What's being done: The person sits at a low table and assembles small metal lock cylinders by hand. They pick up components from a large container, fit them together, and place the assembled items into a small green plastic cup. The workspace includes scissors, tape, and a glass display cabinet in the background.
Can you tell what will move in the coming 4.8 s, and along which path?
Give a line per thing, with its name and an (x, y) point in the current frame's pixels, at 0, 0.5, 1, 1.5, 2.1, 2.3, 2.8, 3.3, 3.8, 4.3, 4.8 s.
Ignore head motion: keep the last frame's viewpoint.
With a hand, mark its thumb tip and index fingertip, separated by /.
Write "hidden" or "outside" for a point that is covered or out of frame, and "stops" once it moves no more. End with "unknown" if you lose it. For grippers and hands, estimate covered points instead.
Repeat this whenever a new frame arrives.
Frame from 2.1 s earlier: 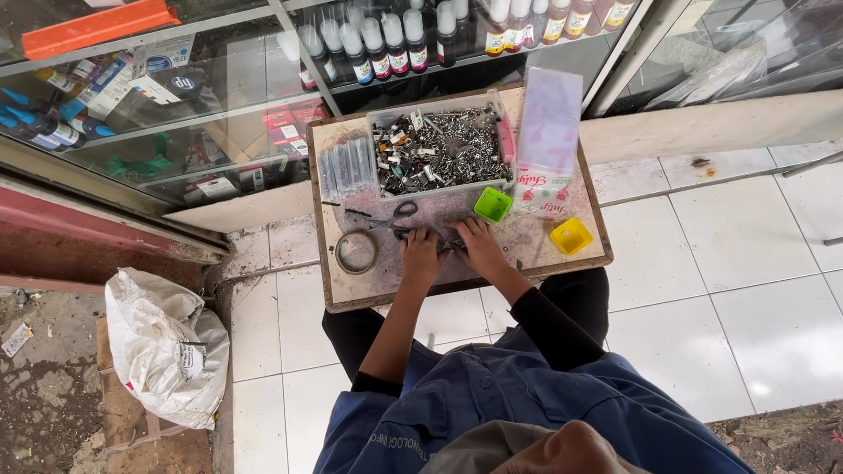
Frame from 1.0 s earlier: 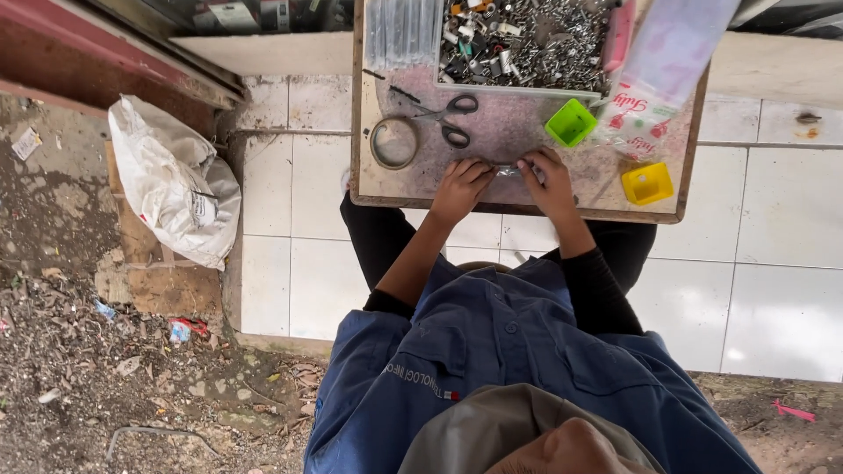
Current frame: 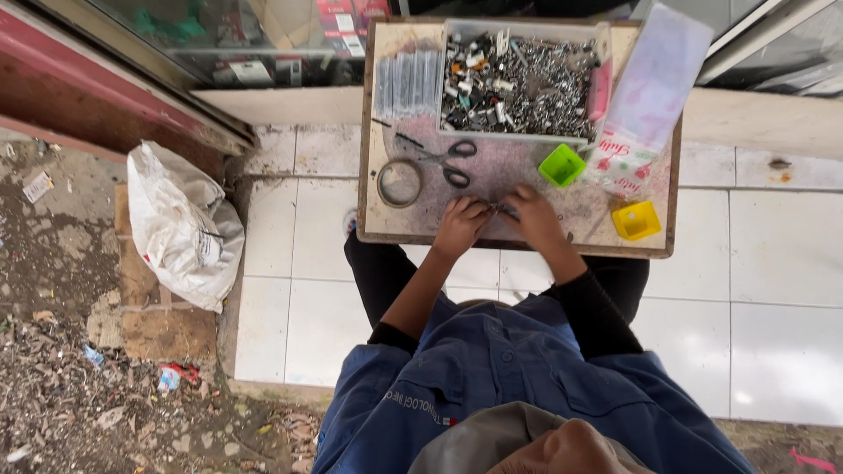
small rolled clear plastic packet: (498, 208) (502, 208) (497, 214) (494, 210) (476, 213) (478, 198) (368, 30) (361, 45) (353, 59) stops
left hand: (493, 212)/(492, 215) (492, 210)/(493, 205) (491, 216)/(489, 202) (480, 196)/(474, 197) (474, 201)/(476, 195) (484, 201)/(475, 189) (383, 38)/(364, 20) (388, 34)/(381, 7) (417, 218)/(411, 194) (410, 230)/(410, 215) (406, 234)/(410, 221)
right hand: (502, 215)/(503, 201) (503, 212)/(505, 198) (502, 217)/(504, 208) (497, 216)/(499, 198) (486, 221)/(486, 223) (495, 212)/(488, 208) (518, 219)/(498, 224) (520, 227)/(506, 232) (596, 165)/(596, 154) (584, 148)/(584, 144) (579, 155)/(583, 146)

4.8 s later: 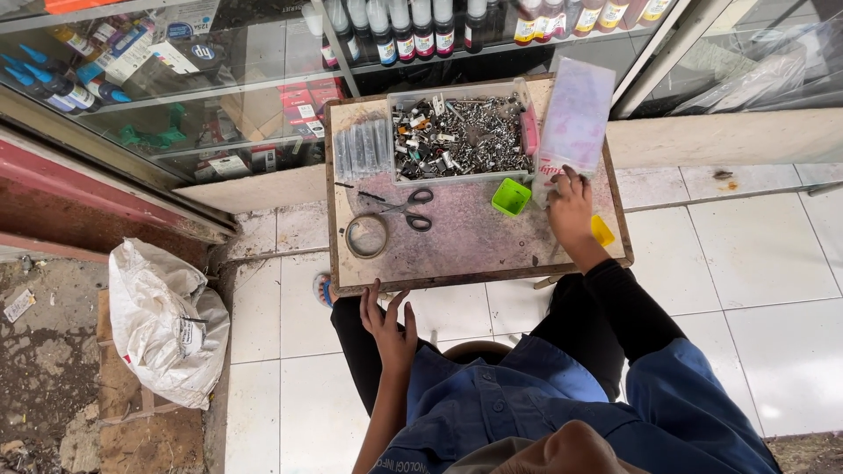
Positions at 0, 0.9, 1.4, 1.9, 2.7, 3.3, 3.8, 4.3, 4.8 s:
clear plastic bag: hidden (478, 244) (457, 236) (449, 225) (456, 229) stops
small green plastic cup: (511, 198) (511, 198) (511, 198) (511, 198) (511, 198) (506, 194) (466, 225) (461, 216) (456, 223)
left hand: (405, 304)/(407, 291) (480, 266)/(479, 263) (447, 263)/(420, 237) (475, 264)/(473, 237) (482, 268)/(479, 239) (484, 268)/(479, 239) (477, 261)/(446, 229) stops
right hand: (550, 208)/(552, 199) (463, 214)/(460, 207) (456, 193)/(456, 191) (502, 141)/(496, 135) (482, 150)/(483, 136) (501, 213)/(501, 209) (470, 242)/(465, 242) (461, 235)/(458, 223) (481, 158)/(482, 125)

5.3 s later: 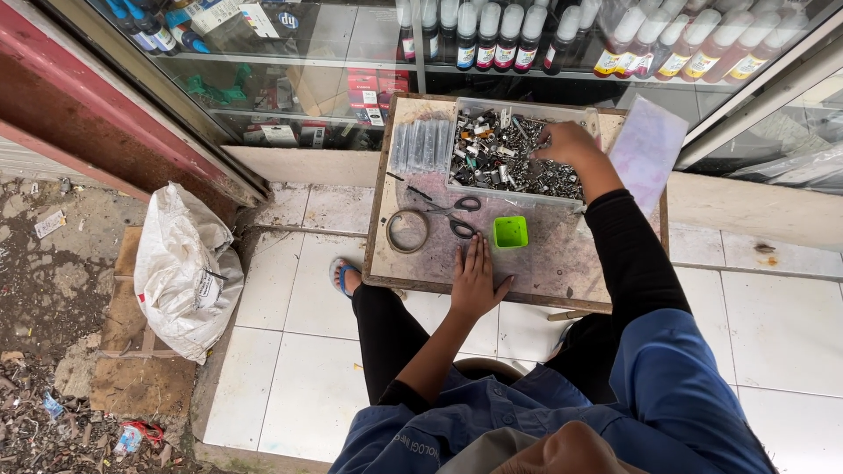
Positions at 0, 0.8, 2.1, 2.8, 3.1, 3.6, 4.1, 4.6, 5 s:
clump of small metal parts: hidden (539, 188) (484, 282) (478, 284) (475, 284) (465, 283) (469, 277) (480, 276) (480, 277)
left hand: (513, 277)/(487, 241) (507, 276)/(483, 244) (476, 274)/(475, 264) (469, 275)/(470, 264) (467, 275)/(469, 264) (455, 274)/(456, 264) (459, 273)/(459, 262) (470, 281)/(468, 269) (474, 282)/(469, 273)
right hand: (531, 155)/(541, 144) (536, 203)/(538, 177) (493, 272)/(497, 264) (514, 266)/(520, 265) (514, 261)/(519, 261) (489, 188)/(494, 179) (478, 278)/(478, 271) (492, 277)/(491, 274) (491, 278)/(491, 275)

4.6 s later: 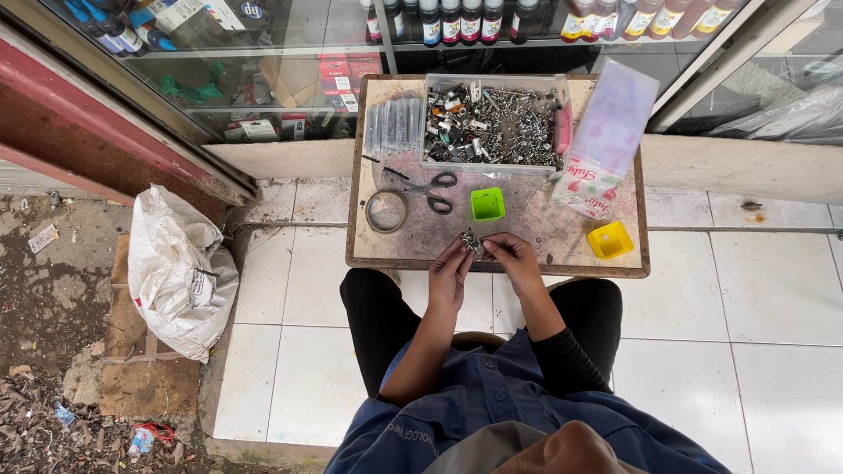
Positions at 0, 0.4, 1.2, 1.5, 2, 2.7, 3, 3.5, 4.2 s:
clump of small metal parts: (473, 242) (473, 244) (507, 230) (510, 229) (502, 234) (515, 230) (506, 231) (510, 232) (524, 229)
left hand: (463, 248)/(461, 238) (468, 249)/(462, 242) (490, 203)/(491, 195) (500, 235)/(497, 218) (499, 236)/(493, 230) (496, 211)/(498, 203) (496, 224)/(494, 218) (488, 218)/(488, 211) (489, 159)/(489, 154)
right hand: (484, 242)/(483, 239) (484, 243)/(483, 240) (520, 231)/(519, 227) (523, 229)/(521, 226) (512, 232)/(510, 228) (527, 232)/(526, 227) (519, 232)/(518, 228) (522, 233)/(521, 229) (536, 232)/(535, 228)

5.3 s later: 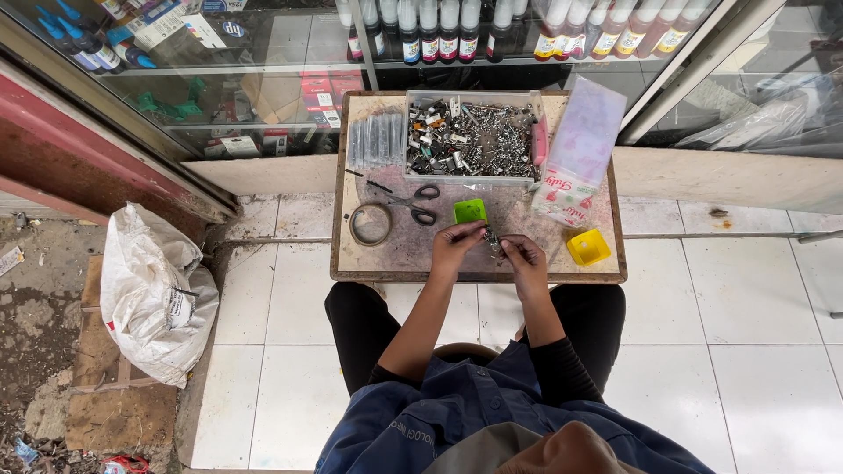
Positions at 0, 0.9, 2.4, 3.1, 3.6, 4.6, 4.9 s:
left hand: (487, 230)/(483, 220) (483, 224)/(477, 216) (479, 238)/(478, 233) (482, 237)/(480, 232) (475, 230)/(473, 225) (490, 243)/(487, 235) (482, 243)/(480, 239)

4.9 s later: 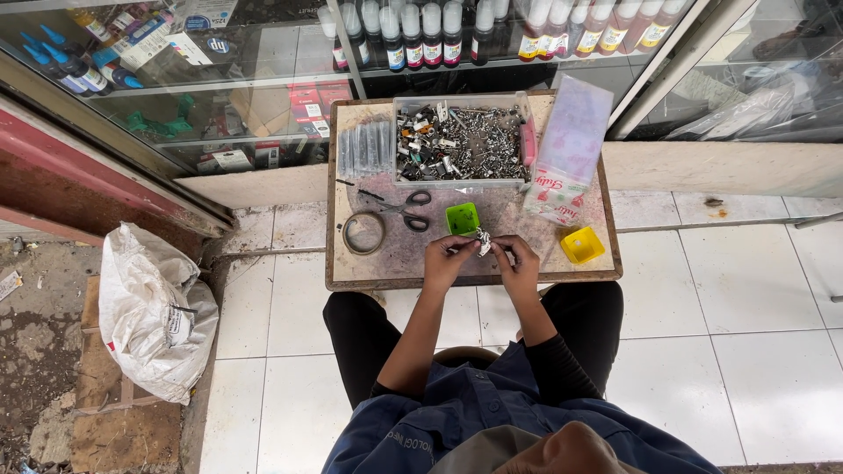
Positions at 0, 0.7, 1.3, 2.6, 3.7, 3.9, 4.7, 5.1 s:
clump of small metal parts: (483, 241) (506, 231) (495, 235) (481, 238) (499, 235) (494, 231) (484, 251) (479, 259)
left hand: (477, 243)/(475, 239) (467, 221)/(464, 217) (488, 240)/(485, 230) (478, 242)/(474, 235) (474, 221)/(467, 207) (494, 240)/(484, 227) (484, 241)/(481, 225) (477, 245)/(477, 236)
right hand: (495, 241)/(493, 240) (515, 235)/(514, 233) (506, 235)/(505, 232) (491, 242)/(487, 241) (512, 236)/(511, 235) (507, 238)/(506, 236) (491, 247)/(490, 245) (487, 254)/(484, 253)

